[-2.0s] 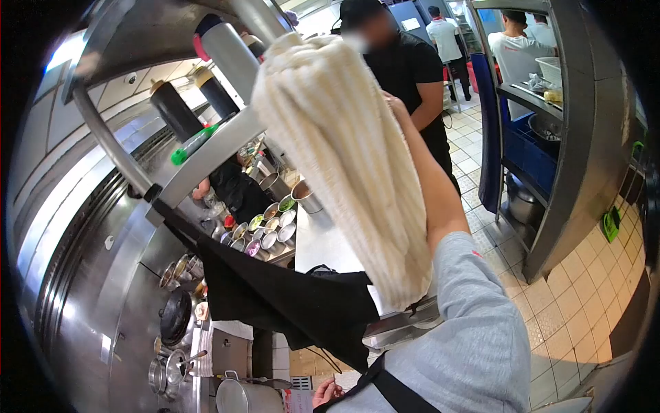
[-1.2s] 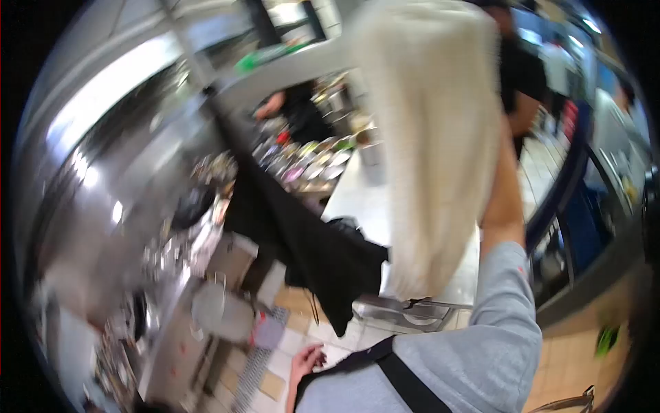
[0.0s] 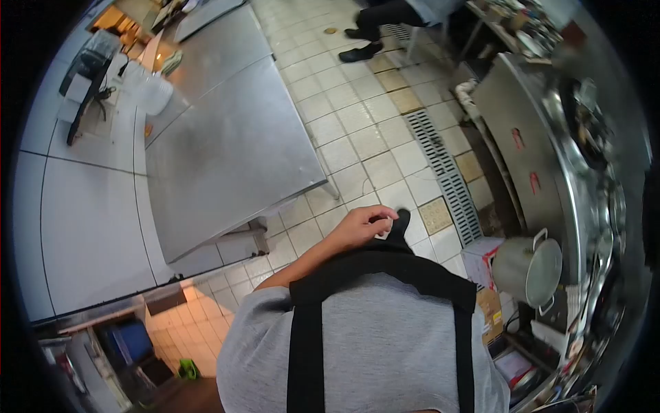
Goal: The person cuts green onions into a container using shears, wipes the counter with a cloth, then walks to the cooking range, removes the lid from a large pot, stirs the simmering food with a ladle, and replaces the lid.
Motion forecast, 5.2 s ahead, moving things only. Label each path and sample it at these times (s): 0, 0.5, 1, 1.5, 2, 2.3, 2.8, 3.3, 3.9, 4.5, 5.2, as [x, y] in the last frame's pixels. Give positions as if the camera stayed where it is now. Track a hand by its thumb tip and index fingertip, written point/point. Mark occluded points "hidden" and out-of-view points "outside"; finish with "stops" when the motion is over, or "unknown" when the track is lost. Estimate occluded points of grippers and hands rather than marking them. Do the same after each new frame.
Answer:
large metal tray: [210, 15] [210, 15] [210, 15] [213, 12] [227, 1] outside outside outside outside outside outside
left hand: [390, 222]/[395, 219] [366, 98]/[369, 98] [288, 18]/[291, 19] [221, 8]/[223, 14] [228, 4]/[229, 6] outside outside outside outside outside outside
right hand: [449, 285]/[446, 288] [470, 137]/[468, 140] [394, 73]/[395, 77] [355, 24]/[358, 26] outside outside outside outside outside outside outside

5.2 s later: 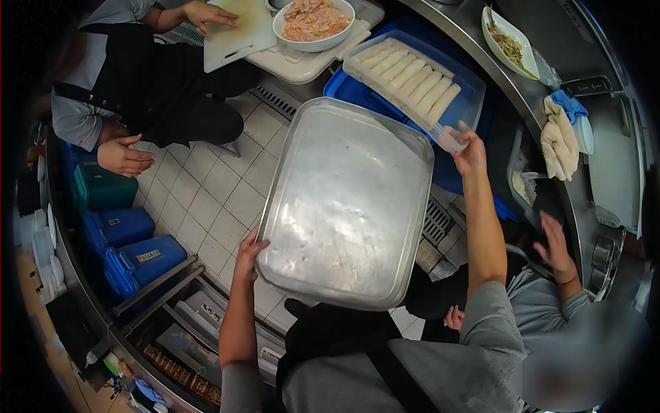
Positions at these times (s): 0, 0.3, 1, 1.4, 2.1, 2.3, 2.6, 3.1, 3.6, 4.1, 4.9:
large metal tray: [345, 202] [381, 154] [398, 116] [397, 112] [397, 112] hidden hidden hidden hidden hidden hidden
clear plastic container of spring rolls: [415, 83] [424, 104] [414, 86] [400, 82] [400, 82] hidden hidden hidden hidden hidden hidden
blue cleaning cloth: [149, 391] [149, 391] [149, 391] [149, 391] [149, 391] [149, 391] [149, 391] [172, 409] [153, 403] outside [140, 394]
left hand: [268, 245]/[266, 223] [314, 148]/[313, 141] [351, 124]/[337, 119] [294, 291]/[290, 284] [302, 404]/[303, 396] outside/[279, 408] outside outside outside outside outside
right hand: [462, 135]/[459, 123] [470, 158]/[468, 142] [438, 131]/[446, 124] [382, 253]/[379, 248] [253, 329]/[248, 321] [216, 397]/[212, 395] outside [168, 404]/[171, 411] [153, 397]/[148, 399] [164, 403]/[160, 405] [140, 373]/[135, 375]

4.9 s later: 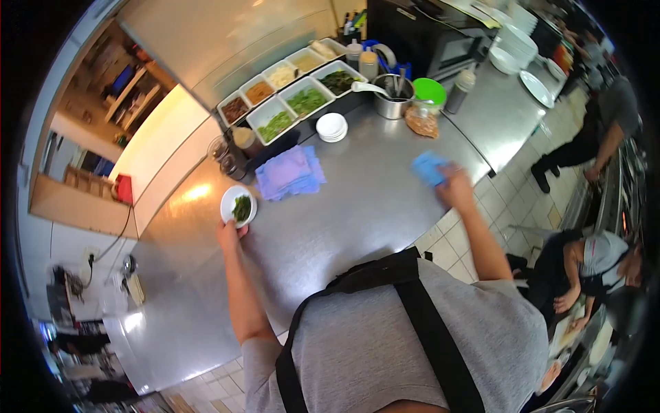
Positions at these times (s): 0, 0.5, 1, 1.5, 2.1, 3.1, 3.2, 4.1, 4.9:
blue cleaning cloth: [430, 168] [337, 208] [269, 279] [447, 169] [369, 172] [370, 145] stops
round white bowl of dark greens: [238, 206] [215, 255] [230, 237] [236, 197] stops
thin pale stalk: hidden hidden hidden hidden hidden hidden hidden [311, 228] [287, 239]
left hand: [232, 219]/[233, 213] [212, 273]/[211, 265] [225, 253]/[226, 247] [231, 213]/[231, 209] [240, 250]/[240, 244] [472, 326]/[506, 324] [423, 255]/[458, 234] [312, 234]/[319, 229] [287, 249]/[293, 250]
right hand: [443, 186]/[440, 168] [350, 226]/[337, 209] [291, 284]/[275, 287] [458, 188]/[454, 169] [379, 190]/[371, 170] [437, 28]/[434, 25] [447, 20]/[448, 19] [348, 243]/[348, 238] [408, 131]/[410, 130]

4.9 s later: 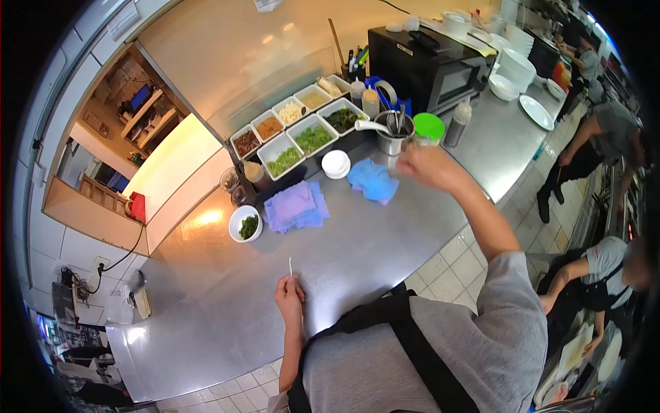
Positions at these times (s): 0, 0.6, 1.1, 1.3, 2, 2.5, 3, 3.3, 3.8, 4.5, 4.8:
thin pale stalk: [291, 268] [278, 272] [279, 274] [279, 272] hidden hidden hidden [310, 274] [308, 272] [304, 269] [302, 268]
green-handled knife: hidden hidden hidden hidden [406, 99] [417, 202] [351, 255] [331, 279] [315, 282] [321, 278] [317, 276]
white rectangular container of chopped green onions: [280, 157] [280, 157] [280, 157] [280, 157] [281, 155] [291, 173] [307, 249] stops
left hand: [291, 278]/[296, 279] [281, 280]/[285, 280] [280, 281]/[285, 283] [279, 280]/[286, 281] [292, 175]/[290, 176] [293, 197]/[291, 198] [317, 282]/[315, 279] [305, 285]/[306, 282] [300, 285]/[305, 280] [296, 270]/[299, 267] [300, 270]/[303, 270]
right hand: [403, 169]/[405, 168] [358, 45]/[361, 45] [359, 46]/[361, 48] [355, 38]/[355, 40] [404, 140]/[396, 123] [409, 213]/[401, 204] [353, 262]/[343, 245] [333, 284]/[320, 265] [317, 285]/[306, 272] [313, 275]/[302, 262] [314, 277]/[303, 263]

